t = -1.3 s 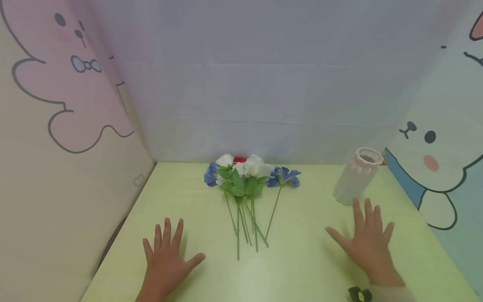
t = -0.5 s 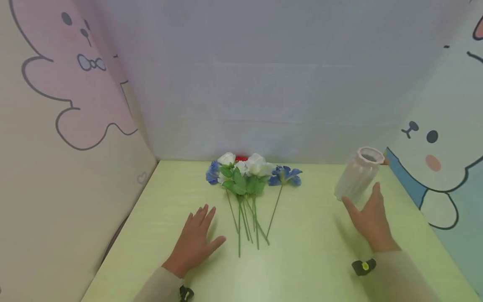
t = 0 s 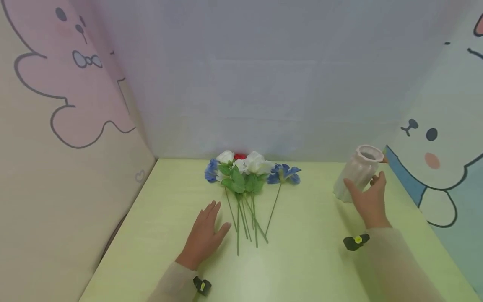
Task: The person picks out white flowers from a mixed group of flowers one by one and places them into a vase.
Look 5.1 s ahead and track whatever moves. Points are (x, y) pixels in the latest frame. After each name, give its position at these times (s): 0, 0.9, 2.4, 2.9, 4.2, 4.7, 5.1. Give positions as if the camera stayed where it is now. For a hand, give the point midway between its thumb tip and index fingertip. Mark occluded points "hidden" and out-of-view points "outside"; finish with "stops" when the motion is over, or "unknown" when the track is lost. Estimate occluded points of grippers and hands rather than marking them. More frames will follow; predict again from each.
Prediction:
pale pink ribbed vase: (358, 173) (357, 173) (357, 172) (349, 173) (317, 175) (310, 175) (310, 175)
white rose with leafy stem: (232, 179) (232, 179) (234, 177) (231, 173) (212, 179) (198, 189) (208, 182)
left hand: (223, 213) (241, 203) (243, 196) (242, 190) (232, 187) (224, 192) (234, 186)
right hand: (364, 175) (360, 170) (356, 169) (348, 171) (314, 174) (306, 174) (306, 173)

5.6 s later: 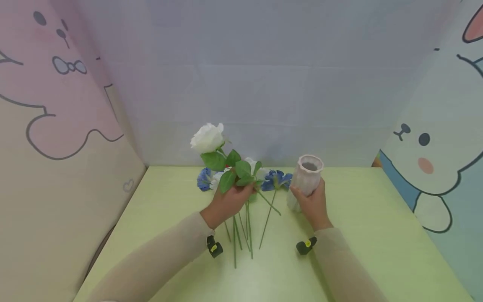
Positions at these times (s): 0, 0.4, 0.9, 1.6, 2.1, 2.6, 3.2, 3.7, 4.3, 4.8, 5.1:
white rose with leafy stem: (231, 164) (243, 142) (232, 123) (221, 118) (227, 125) (236, 130) (247, 135) (249, 137) (254, 137) (261, 136) (264, 135)
left hand: (252, 181) (264, 162) (261, 137) (250, 126) (253, 129) (262, 136) (273, 144) (274, 144) (279, 146) (283, 146) (285, 148)

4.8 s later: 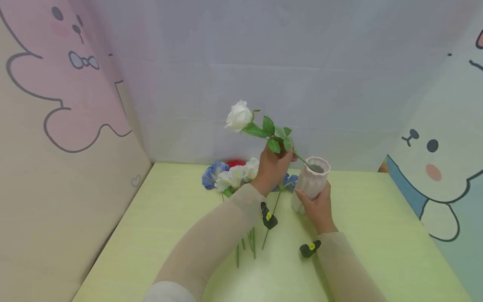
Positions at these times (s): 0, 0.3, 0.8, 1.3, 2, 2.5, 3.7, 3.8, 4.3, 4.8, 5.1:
white rose with leafy stem: (268, 136) (271, 136) (281, 130) (289, 128) (296, 130) (303, 141) (308, 148) stops
left hand: (291, 147) (292, 149) (297, 146) (300, 149) (304, 152) (306, 157) (275, 165) (270, 170) (246, 192) (238, 202) (235, 202)

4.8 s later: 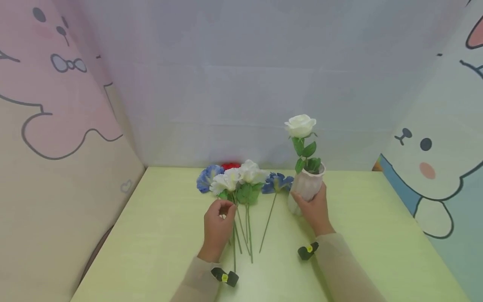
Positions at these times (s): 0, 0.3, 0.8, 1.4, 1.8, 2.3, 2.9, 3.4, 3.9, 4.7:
white iris with thin stem: (226, 183) (226, 183) (226, 183) (226, 182) (224, 182) (223, 179) (218, 176) (213, 176) (207, 175) (199, 174)
left hand: (233, 205) (231, 206) (237, 209) (237, 209) (238, 210) (238, 205) (237, 202) (235, 199) (232, 197) (227, 195)

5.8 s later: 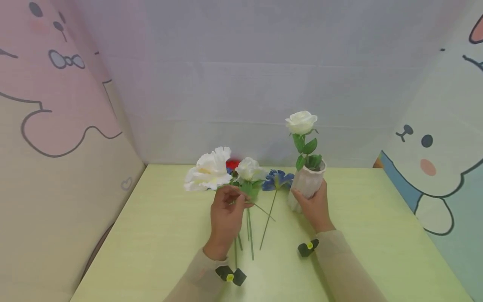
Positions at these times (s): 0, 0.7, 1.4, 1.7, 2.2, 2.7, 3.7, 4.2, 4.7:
white iris with thin stem: (211, 173) (250, 167) (249, 153) (248, 146) (258, 141) (273, 139) (293, 136) (314, 137) (324, 138)
left hand: (241, 193) (275, 186) (284, 167) (285, 161) (284, 154) (288, 156) (302, 155) (305, 158) (312, 156)

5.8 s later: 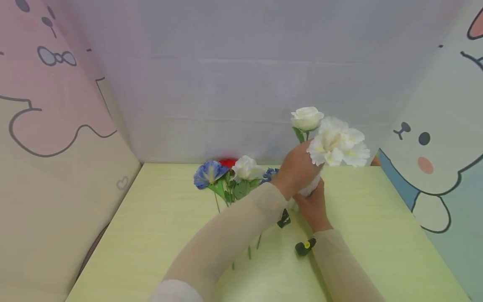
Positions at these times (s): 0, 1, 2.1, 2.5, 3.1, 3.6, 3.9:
white iris with thin stem: (337, 145) (335, 159) (324, 155) stops
left hand: (323, 150) (317, 161) (293, 161) (268, 177) (244, 198) (240, 198) (242, 202)

